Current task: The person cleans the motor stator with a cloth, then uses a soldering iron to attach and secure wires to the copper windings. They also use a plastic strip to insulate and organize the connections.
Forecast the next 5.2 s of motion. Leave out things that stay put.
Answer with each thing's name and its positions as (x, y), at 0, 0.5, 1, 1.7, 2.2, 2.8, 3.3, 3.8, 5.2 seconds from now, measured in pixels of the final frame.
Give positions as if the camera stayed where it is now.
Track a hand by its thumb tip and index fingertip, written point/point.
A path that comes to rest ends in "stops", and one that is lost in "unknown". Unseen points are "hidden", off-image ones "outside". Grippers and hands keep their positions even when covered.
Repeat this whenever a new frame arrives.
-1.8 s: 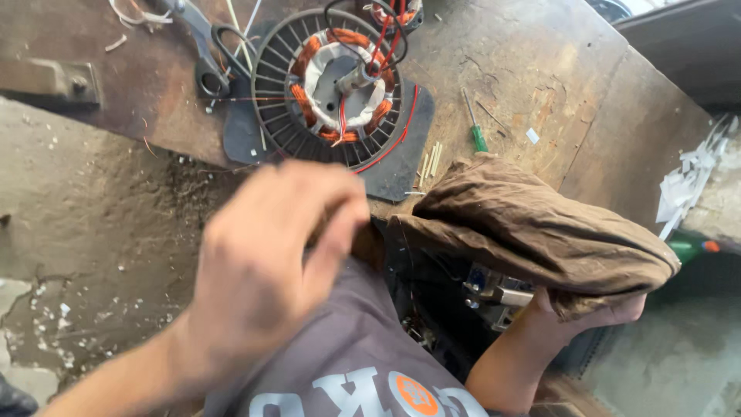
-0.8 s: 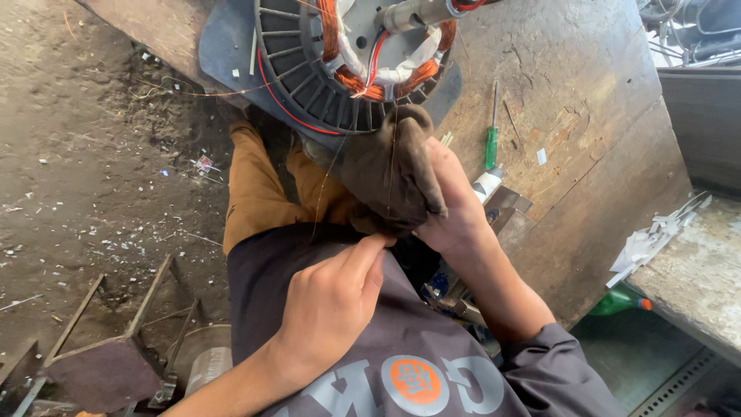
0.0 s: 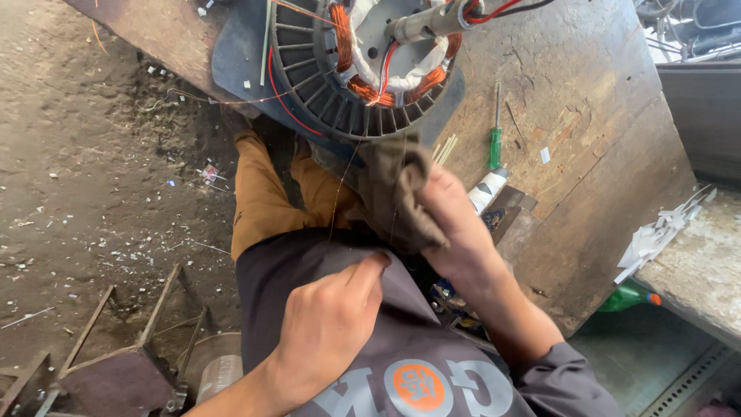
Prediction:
brown cloth rag: (396, 191) (377, 204) (409, 237) (332, 209) (320, 230) (323, 209) (310, 237) (228, 190) (235, 193)
left hand: (374, 283)/(379, 266) (368, 288)/(354, 267) (335, 289)/(335, 271) (312, 310)/(318, 287) (300, 307)/(305, 285) (291, 310)/(295, 286) (180, 194)/(135, 123) (154, 235)/(158, 210) (141, 216)/(151, 193)
right hand: (414, 183)/(393, 184) (394, 223)/(380, 220) (462, 252)/(434, 233) (369, 231)/(345, 213) (364, 223)/(345, 202) (358, 213)/(338, 207) (332, 238)/(316, 215) (283, 232)/(282, 182) (284, 212)/(273, 174)

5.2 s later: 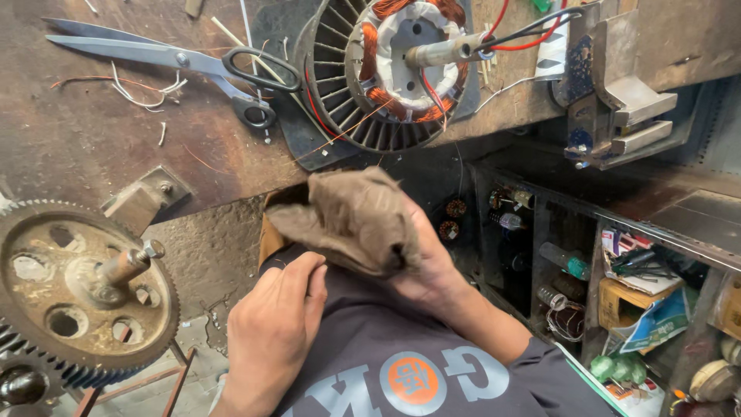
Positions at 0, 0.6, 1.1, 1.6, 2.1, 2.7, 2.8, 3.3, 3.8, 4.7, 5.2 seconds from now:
brown cloth rag: (353, 220) (319, 222) (325, 222) (284, 179) (298, 190) (303, 184) (276, 180) (295, 230) (316, 186) (728, 201) outside
left hand: (324, 274)/(317, 260) (285, 263)/(273, 244) (262, 247)/(241, 231) (251, 261)/(233, 254) (243, 266)/(229, 252) (235, 267)/(223, 257) (234, 266)/(223, 257) (231, 271)/(224, 259) (232, 297)/(225, 284) (416, 192)/(381, 157) (414, 176)/(399, 157)
right hand: (388, 207)/(362, 189) (329, 245)/(317, 242) (332, 235)/(321, 238) (357, 196)/(328, 170) (321, 225)/(310, 179) (350, 179)/(314, 162) (321, 185)/(292, 164) (342, 235)/(331, 232) (320, 199)/(312, 178) outside outside

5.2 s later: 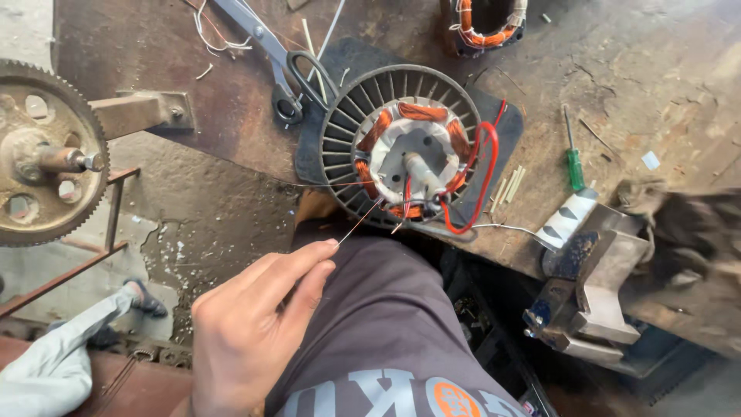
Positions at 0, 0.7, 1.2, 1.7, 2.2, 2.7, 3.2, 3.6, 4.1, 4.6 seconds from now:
brown cloth rag: (683, 237) (656, 196) stops
left hand: (327, 264)/(324, 242) (335, 212)/(348, 177) (319, 140)/(321, 85) unknown
right hand: (655, 214)/(671, 194) (492, 198)/(490, 184) (424, 186)/(430, 173) (427, 184)/(430, 170) (439, 195)/(437, 187) (423, 245)/(420, 230) (433, 226)/(437, 218) (429, 247)/(429, 237) (431, 231)/(442, 209) (518, 226)/(546, 214)

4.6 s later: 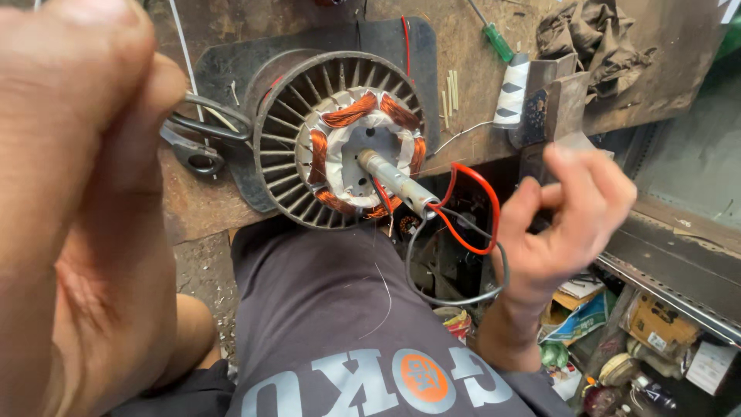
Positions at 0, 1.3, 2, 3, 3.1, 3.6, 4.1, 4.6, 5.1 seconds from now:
left hand: (173, 249)/(157, 230) (361, 229)/(377, 194) (368, 222)/(381, 201) (373, 224)/(379, 206) (380, 224)/(384, 201) (375, 243)/(395, 226) (397, 236)/(412, 210) (413, 225)/(434, 205) (346, 265)/(362, 227)
right hand: (507, 175)/(531, 155) (474, 216)/(487, 206) (450, 220)/(468, 220) (411, 195)/(421, 176) (408, 197)/(420, 177) (461, 142)/(466, 137) (387, 210)/(405, 193) (489, 117)/(491, 114) (462, 120)/(471, 121)

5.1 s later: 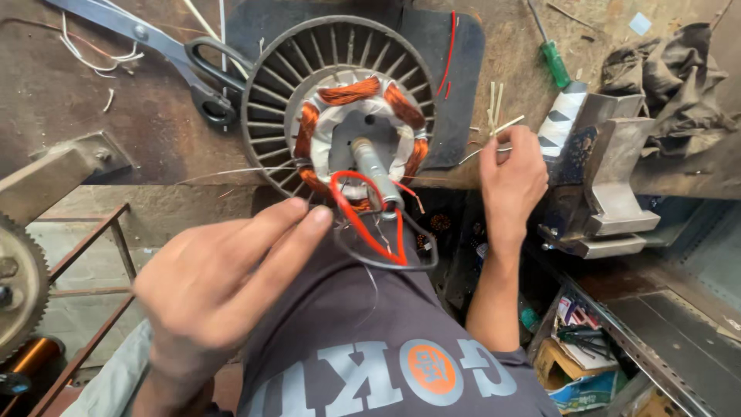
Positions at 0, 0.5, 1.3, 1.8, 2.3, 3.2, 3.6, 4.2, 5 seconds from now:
copper-wound motor stator with shaft and leads: (361, 142) (361, 142) (336, 159) (330, 161) (330, 161) (330, 161) (337, 149) (333, 161) (327, 161)
ribbed spool of red wire: (295, 81) (295, 81) (277, 87) stops
short cream insulating sleeve: hidden (511, 198) (436, 186) (428, 178) (598, 267) (380, 262) (358, 254) (408, 272) (509, 280)
left hand: (292, 259)/(314, 224) (285, 238)/(303, 224) (239, 131)/(225, 72) (272, 249)/(221, 191) (314, 254)/(360, 238) (280, 238)/(309, 203) (314, 217)/(335, 184) (330, 247)/(360, 226) (353, 247)/(373, 233)
right hand: (492, 140)/(502, 143) (513, 219)/(524, 205) (410, 186)/(416, 176) (423, 201)/(429, 177) (560, 251)/(635, 252) (376, 242)/(382, 234) (371, 223)/(359, 220) (379, 252)/(385, 247) (468, 275)/(478, 261)

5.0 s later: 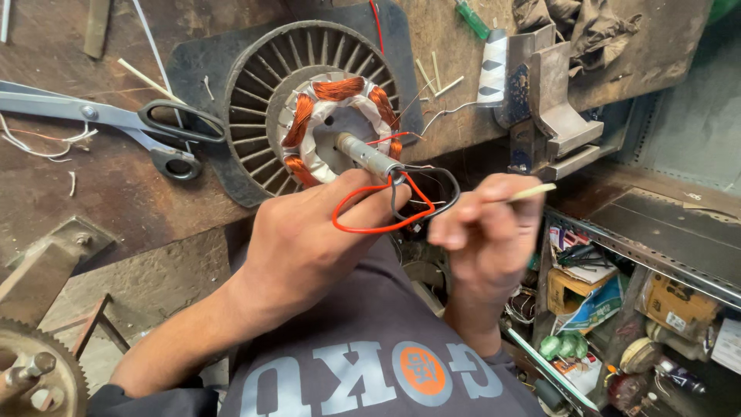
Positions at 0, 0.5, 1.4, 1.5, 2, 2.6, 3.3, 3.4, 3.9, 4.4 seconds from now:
short cream insulating sleeve: (530, 192) (505, 196) (456, 202) (454, 200) (438, 203) (424, 195) (409, 188) (402, 180) hidden hidden
left hand: (385, 213)/(403, 189) (404, 210)/(410, 182) (380, 209)/(397, 181) (377, 208)/(394, 176) (364, 193)/(374, 166) (309, 201)/(333, 169) (368, 191)/(383, 172) (363, 178)/(375, 161) (326, 208)/(290, 161) (304, 156)/(300, 118)
right hand: (493, 203)/(497, 188) (478, 212)/(493, 192) (431, 206)/(446, 193) (430, 205)/(443, 193) (405, 196)/(415, 179) (388, 172)/(393, 151) (434, 196)/(444, 190) (434, 194)/(445, 189) (447, 174)/(441, 163) (439, 173)/(438, 167)

